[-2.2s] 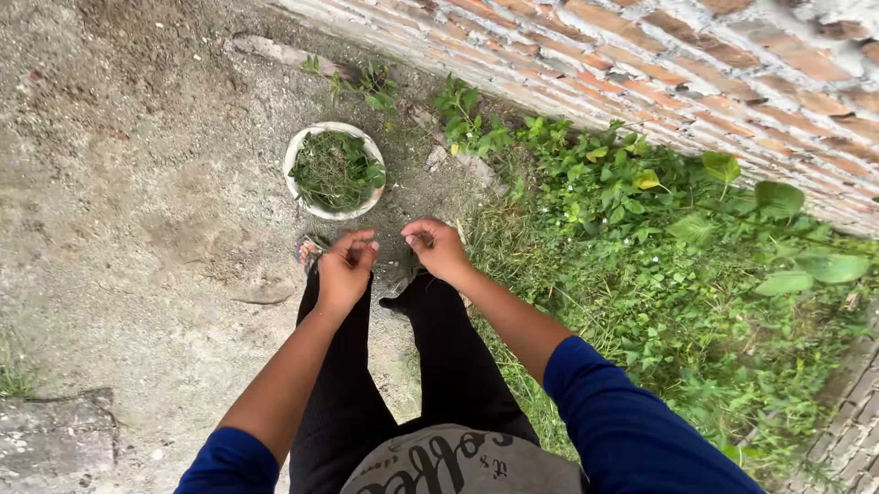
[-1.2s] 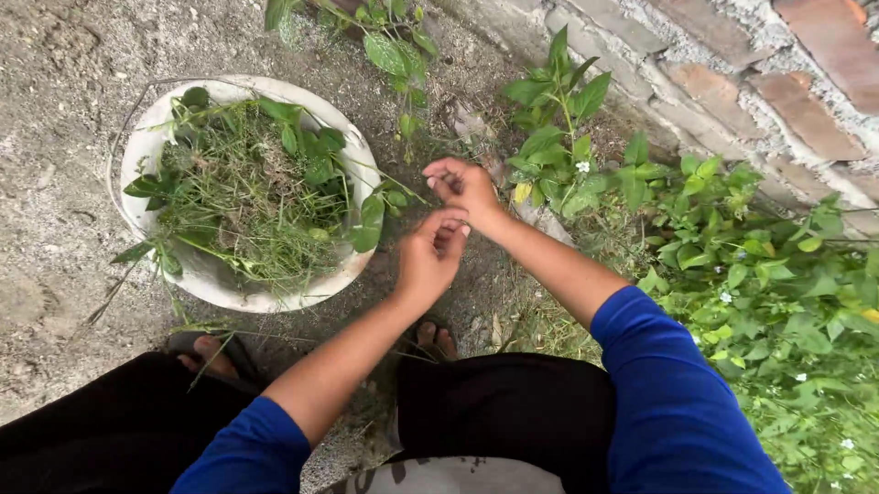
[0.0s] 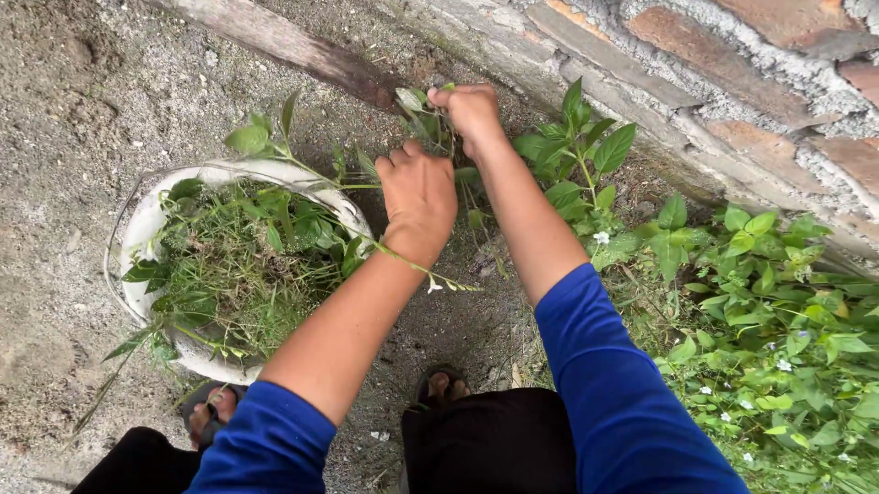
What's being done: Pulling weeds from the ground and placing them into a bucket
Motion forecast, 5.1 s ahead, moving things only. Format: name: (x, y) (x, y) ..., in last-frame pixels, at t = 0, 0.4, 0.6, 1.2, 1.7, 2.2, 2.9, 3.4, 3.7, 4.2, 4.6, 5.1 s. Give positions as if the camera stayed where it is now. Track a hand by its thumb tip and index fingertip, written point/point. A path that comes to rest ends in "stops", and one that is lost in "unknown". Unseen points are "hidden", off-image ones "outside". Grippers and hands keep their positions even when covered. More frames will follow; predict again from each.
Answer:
trailing leafy weed: (412, 137) (420, 214) (414, 225) (241, 259) (251, 246) (249, 284) stops
small bunch of green grass blades: hidden hidden hidden hidden hidden (461, 206) (461, 206) (461, 206) (461, 206) (461, 206) (481, 233) (511, 228)
left hand: (432, 167)/(428, 176) (448, 251)/(445, 245) (453, 261)/(449, 256) (217, 294)/(211, 280) (287, 285)/(288, 283) (315, 292)/(313, 265) (418, 328)/(417, 323) (414, 326)/(409, 315) (411, 322)/(406, 312) (411, 323)/(405, 313) (406, 320)/(393, 312) (407, 315)/(394, 311)
right hand: (430, 94)/(431, 96) (479, 158)/(476, 155) (473, 174)/(474, 179) (291, 246)/(285, 242) (327, 269)/(329, 273) (444, 277)/(440, 273) (467, 270)/(469, 254) (468, 238)/(465, 241) (493, 231)/(495, 227) (447, 252)/(448, 239) (463, 229)/(464, 232) (497, 223)/(493, 225)

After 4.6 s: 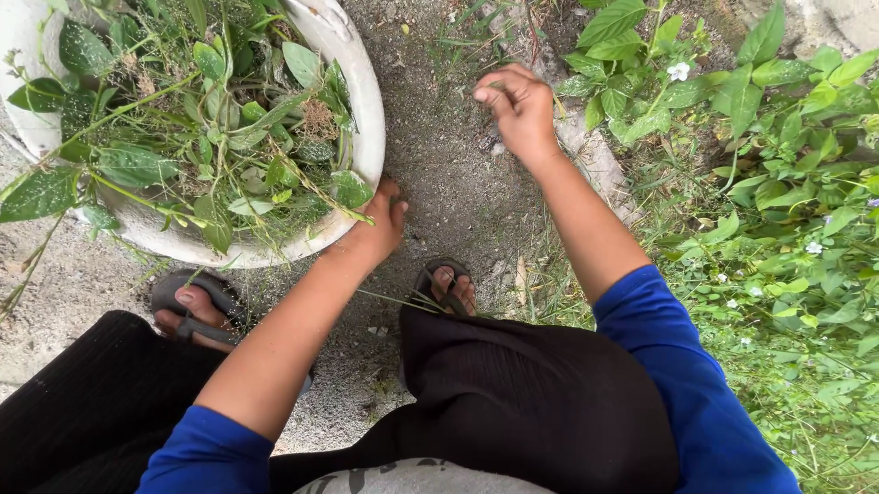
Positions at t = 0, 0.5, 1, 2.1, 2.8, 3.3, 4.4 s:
small bunch of green grass blades: (500, 88) (535, 82) (499, 36) (499, 19) (527, 72) (500, 115) (446, 133)
left hand: (403, 205)/(388, 197) (404, 199)/(389, 195) (402, 199)/(390, 197) (434, 166)/(440, 159) (421, 133)/(428, 124) (430, 132)/(431, 136) (361, 206)/(360, 194)
right hand: (475, 86)/(476, 89) (515, 80)/(512, 81) (496, 61)/(496, 67) (498, 87)/(496, 82) (526, 86)/(512, 77) (485, 121)/(479, 119) (427, 125)/(424, 129)

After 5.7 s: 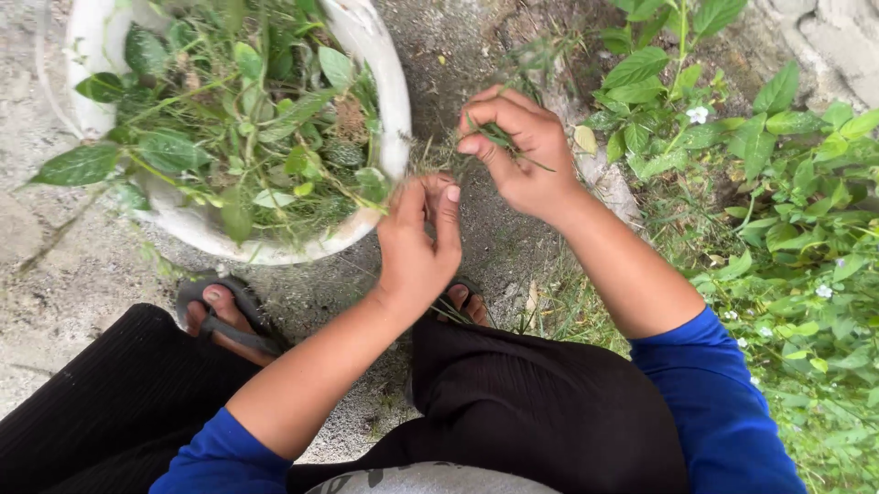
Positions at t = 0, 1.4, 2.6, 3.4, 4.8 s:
tall broad-leaved weed with white flower: (659, 82) (659, 82) (659, 82) (680, 71) (651, 63)
left hand: (449, 194)/(448, 188) (590, 195)/(600, 181) (612, 151)/(624, 123) (604, 126)/(620, 98) (576, 144)/(585, 102)
right hand: (462, 136)/(463, 133) (600, 164)/(604, 165) (711, 193)/(739, 179) (700, 140)/(687, 126) (646, 134)/(650, 104)

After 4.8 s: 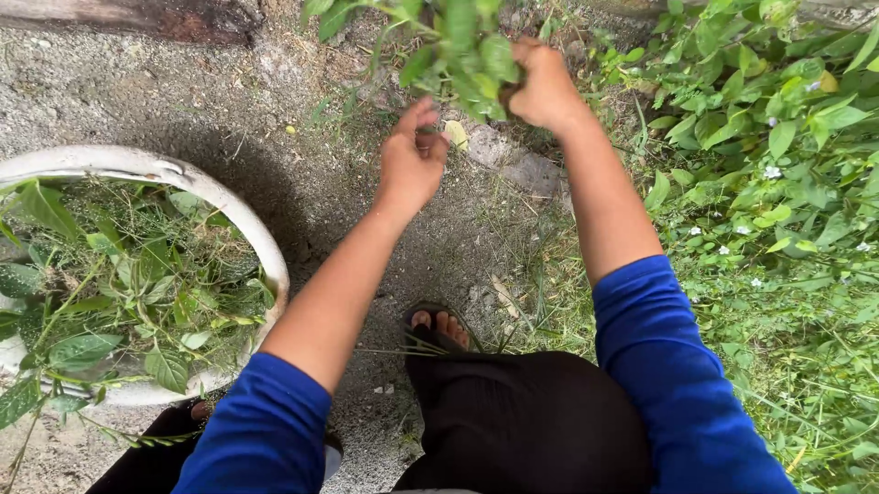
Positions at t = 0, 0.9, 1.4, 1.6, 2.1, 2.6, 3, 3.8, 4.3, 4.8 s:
tall broad-leaved weed with white flower: (453, 48) (530, 19) (361, 52) (367, 37) (450, 19) (377, 52) (95, 210) (144, 286) stops
left hand: (444, 145)/(432, 102) (390, 117)/(384, 95) (354, 153)/(350, 137) (349, 164)/(345, 149) (359, 175)/(355, 156) (289, 194)/(276, 182) outside (174, 245)/(150, 218) (477, 195)/(479, 175) (512, 195)/(515, 186)
right hand: (511, 100)/(500, 69) (515, 31)/(532, 16) (437, 69)/(412, 72) (437, 70)/(432, 71) (478, 49)/(470, 41) (424, 103)/(413, 97) (227, 248)/(235, 241) (279, 278)/(242, 250) (548, 227)/(552, 223) (562, 153)/(575, 160)

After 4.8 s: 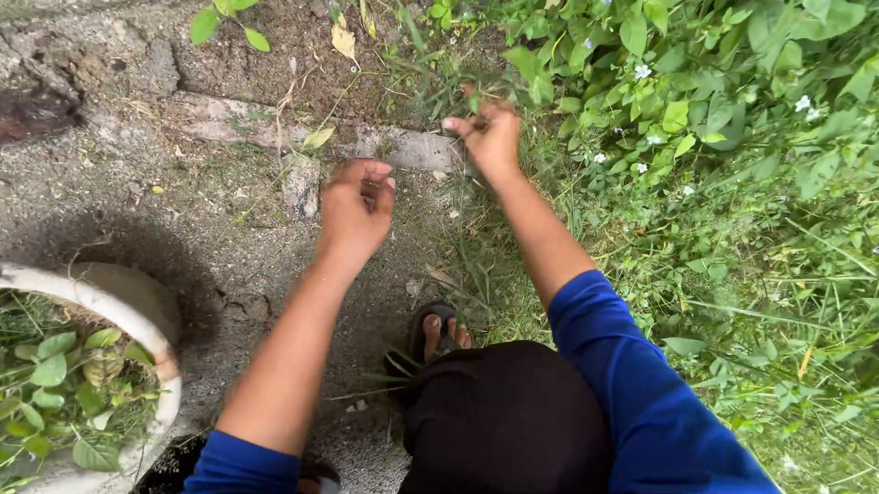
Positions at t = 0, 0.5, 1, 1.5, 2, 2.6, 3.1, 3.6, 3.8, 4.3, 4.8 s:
bunch of long wiry weeds: (446, 82) (425, 83) (511, 75) (483, 52) (461, 38) (454, 67) (405, 81) (448, 60) (428, 59) (393, 97) (390, 91)
left hand: (387, 185)/(386, 175) (404, 186)/(407, 176) (407, 190)/(411, 178) (414, 186)/(415, 178) (396, 189)/(399, 177) (385, 191)/(387, 181) (364, 210)/(365, 197) (356, 213)/(361, 198) (361, 210)/(363, 197) (360, 214)/(363, 203) (355, 221)/(358, 211)
right hand: (442, 124)/(459, 126) (422, 122)/(437, 112) (512, 87)/(517, 104) (471, 87)/(480, 71) (461, 66)/(468, 89) (459, 108)/(447, 91) (428, 115)/(425, 126) (414, 84)/(438, 92) (432, 65)/(422, 59) (436, 124)/(420, 126) (433, 142)/(416, 135)

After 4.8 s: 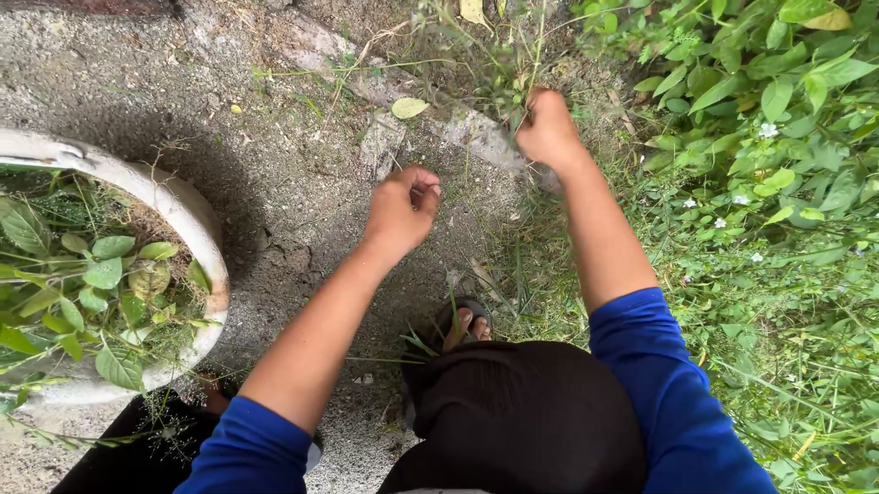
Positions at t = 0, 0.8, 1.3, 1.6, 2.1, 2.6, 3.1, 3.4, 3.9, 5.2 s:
bunch of long wiry weeds: (505, 75) (282, 92) outside (31, 278) (77, 269) stops
small green seedling: outside outside outside outside outside outside outside outside (521, 56) outside
thin dry twig: (360, 58) (360, 58) (360, 58) (360, 58) (360, 58) (406, 128) (381, 13) (353, 35) hidden (474, 63)
left hand: (434, 197)/(440, 188) (183, 234)/(110, 187) outside (61, 328)/(3, 294) (88, 278)/(34, 236) (369, 196)/(357, 164) (338, 116)/(329, 95) (340, 106)/(334, 84) (413, 139)/(405, 127) (372, 178)/(370, 164)
right hand: (529, 139)/(516, 127) (343, 150)/(329, 164) (7, 309)/(30, 293) (144, 296)/(77, 274) (384, 78)/(365, 58) (425, 81)/(411, 88) outside outside (493, 85)/(491, 73) (471, 32)/(482, 10)

